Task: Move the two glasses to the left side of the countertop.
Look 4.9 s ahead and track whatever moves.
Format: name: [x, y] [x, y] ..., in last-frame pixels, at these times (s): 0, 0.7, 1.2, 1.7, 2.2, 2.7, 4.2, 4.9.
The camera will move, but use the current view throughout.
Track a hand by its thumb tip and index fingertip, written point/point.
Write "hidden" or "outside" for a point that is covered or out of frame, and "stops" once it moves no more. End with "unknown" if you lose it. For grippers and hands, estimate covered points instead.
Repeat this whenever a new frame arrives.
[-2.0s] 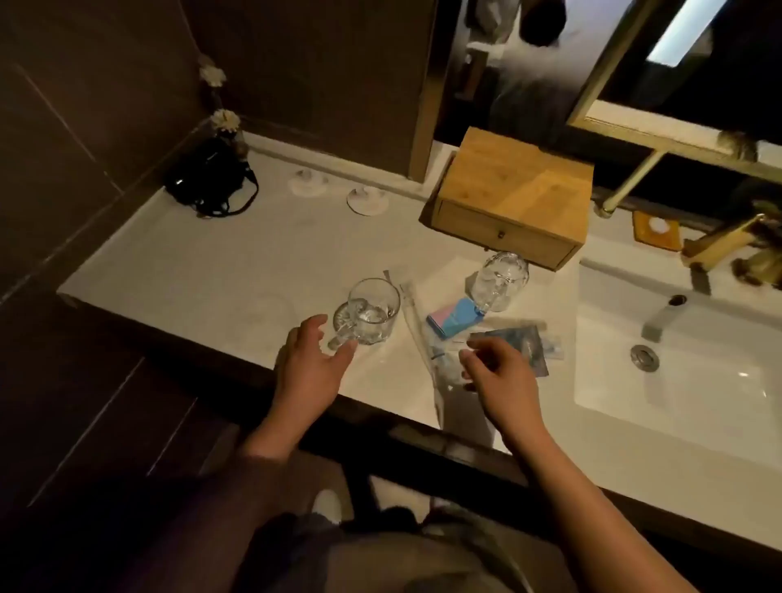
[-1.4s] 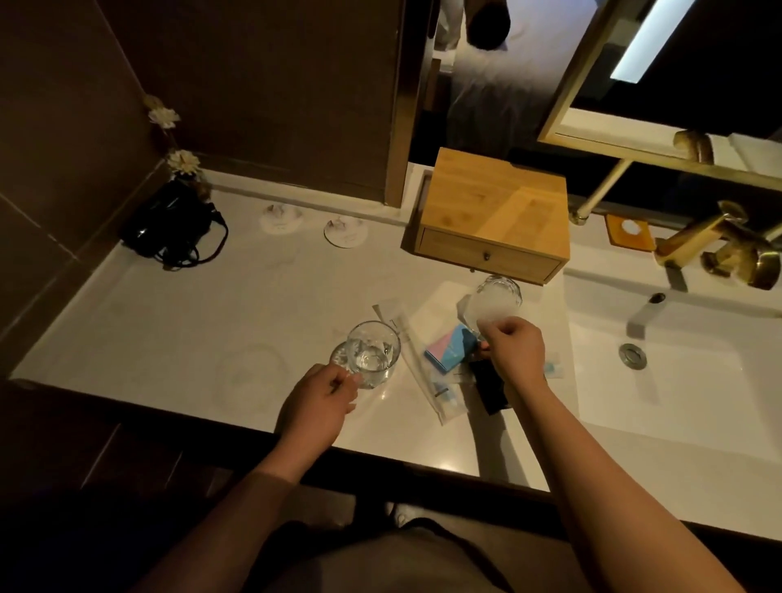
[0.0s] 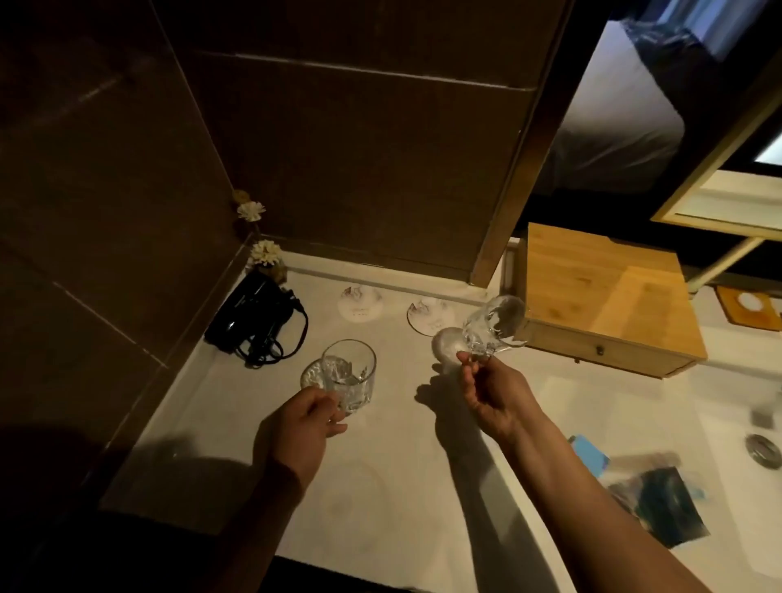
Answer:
clear glass mug: [348, 374] [343, 357] [342, 360] [341, 353] [339, 351] [343, 343] [357, 287] [358, 287]
clear glass mug: [495, 326] [437, 300] [436, 305] [428, 300] [432, 297] stops
left hand: [329, 402]/[342, 408] [326, 376]/[334, 385] [324, 381]/[331, 390] [325, 372]/[325, 390] [322, 371]/[323, 388] [325, 361]/[329, 375] [351, 302]/[359, 314] [352, 301]/[356, 309]
right hand: [472, 356]/[458, 353] [428, 334]/[415, 333] [452, 335]/[439, 341] [430, 317]/[430, 331] [431, 318]/[427, 332] [421, 327]/[426, 335] [398, 390]/[407, 383] [397, 388]/[406, 380]

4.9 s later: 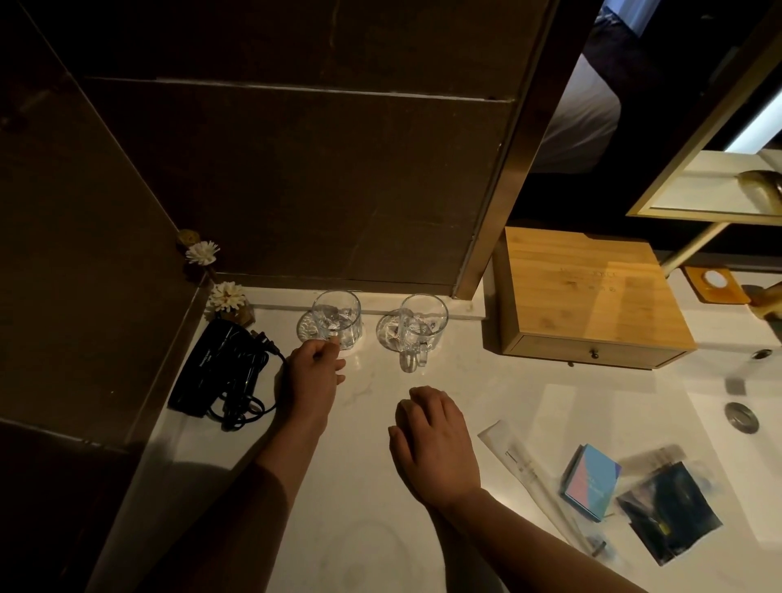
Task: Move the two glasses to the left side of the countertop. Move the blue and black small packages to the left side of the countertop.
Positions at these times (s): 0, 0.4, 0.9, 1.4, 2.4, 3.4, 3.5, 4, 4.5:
small blue and pink package: [590, 482] [590, 482] [590, 482] [598, 471] [445, 456] [351, 433] [344, 423] [334, 397] [334, 392]
black sachet: [668, 511] [668, 511] [668, 511] [657, 504] [534, 458] [423, 429] [420, 419] [410, 401] [412, 398]
left hand: [333, 339]/[339, 346] [337, 386]/[334, 374] [471, 485]/[481, 482] [628, 497]/[582, 453] [462, 471]/[429, 430] [366, 464]/[345, 421] [362, 454]/[339, 412] [341, 426]/[327, 384] [330, 424]/[327, 386]
right hand: [397, 428]/[403, 415] [402, 425]/[404, 409] [603, 482]/[593, 468] [674, 522]/[714, 499] [551, 442]/[559, 444] [428, 478]/[422, 447] [422, 467]/[418, 435] [407, 442]/[406, 412] [406, 436]/[409, 407]

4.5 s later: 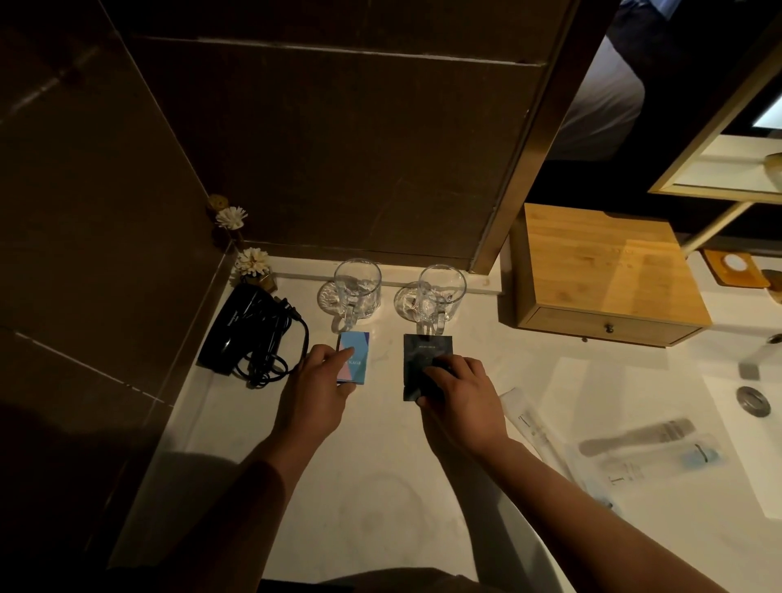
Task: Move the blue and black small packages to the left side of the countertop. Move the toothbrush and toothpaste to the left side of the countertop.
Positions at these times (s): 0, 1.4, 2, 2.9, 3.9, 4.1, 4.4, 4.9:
wrapped toothbrush kit: [557, 450] [546, 454] [534, 466] [479, 429] [329, 479] stops
wrapped toothbrush kit: [657, 462] [657, 462] [657, 462] [656, 522] [412, 496] [415, 499] [410, 497] [418, 498]
left hand: [349, 388]/[346, 351] [533, 446]/[522, 397] [548, 481]/[552, 453] [507, 450]/[501, 455] [331, 495]/[305, 462] [346, 497]/[320, 456] [340, 497]/[326, 452] [335, 497]/[328, 452]
right hand: [423, 400]/[426, 373] [598, 486]/[609, 485] [609, 507]/[605, 503] [675, 493]/[684, 504] [397, 491]/[416, 478] [407, 486]/[429, 468] [398, 475]/[422, 475] [405, 464]/[418, 454]

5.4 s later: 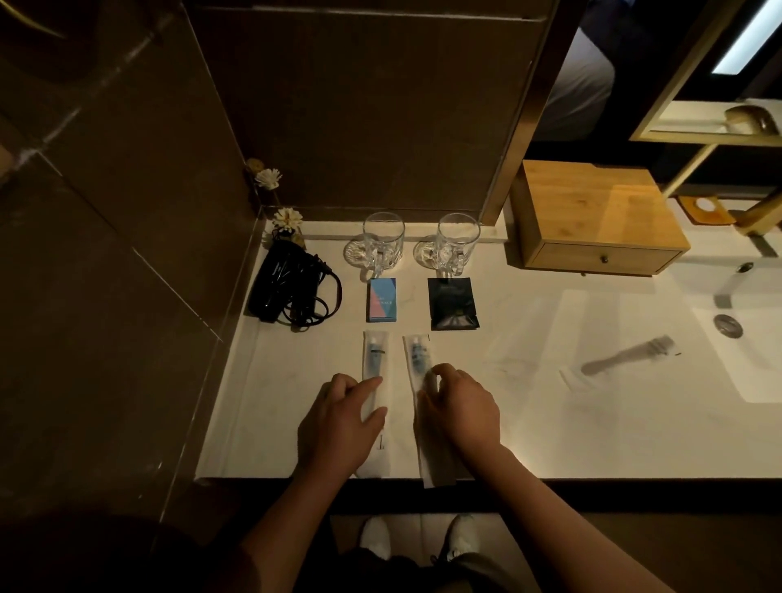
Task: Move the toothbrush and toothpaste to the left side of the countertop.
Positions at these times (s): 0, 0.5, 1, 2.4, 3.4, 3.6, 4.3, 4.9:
comb in clear wrapper: [624, 357] [624, 357] [624, 357] [608, 357] [512, 392] [502, 392] [494, 395] [479, 394]
left hand: [384, 407]/[374, 375] [384, 401]/[373, 369] [384, 404]/[373, 371] [339, 374]/[327, 345] stops
right hand: [421, 384]/[430, 369] [427, 376]/[435, 367] [428, 372]/[436, 363] [610, 354]/[616, 353] [509, 395]/[519, 385] [504, 393]/[506, 391] [500, 388]/[500, 403] [479, 384]/[480, 370]

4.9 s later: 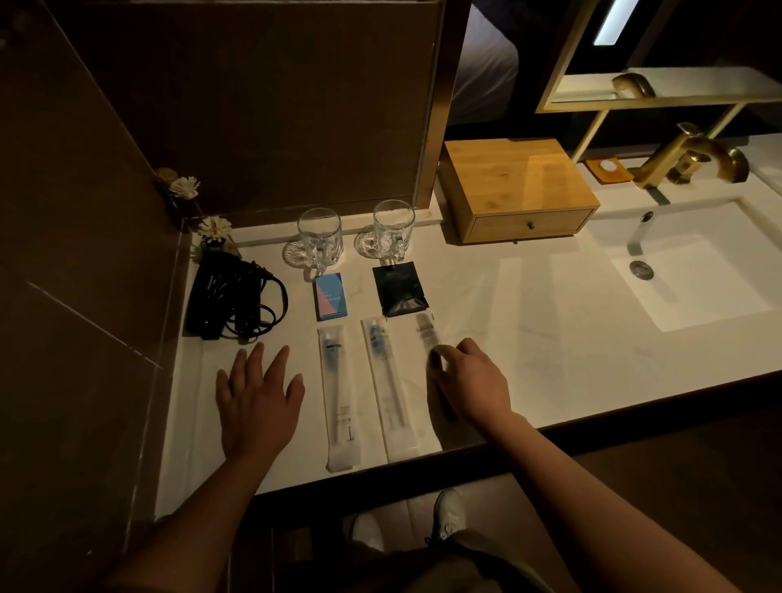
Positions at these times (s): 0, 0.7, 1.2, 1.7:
right hand: [436, 361]/[435, 347] [429, 358]/[428, 346] [425, 361]/[426, 342] [466, 373]/[466, 362]

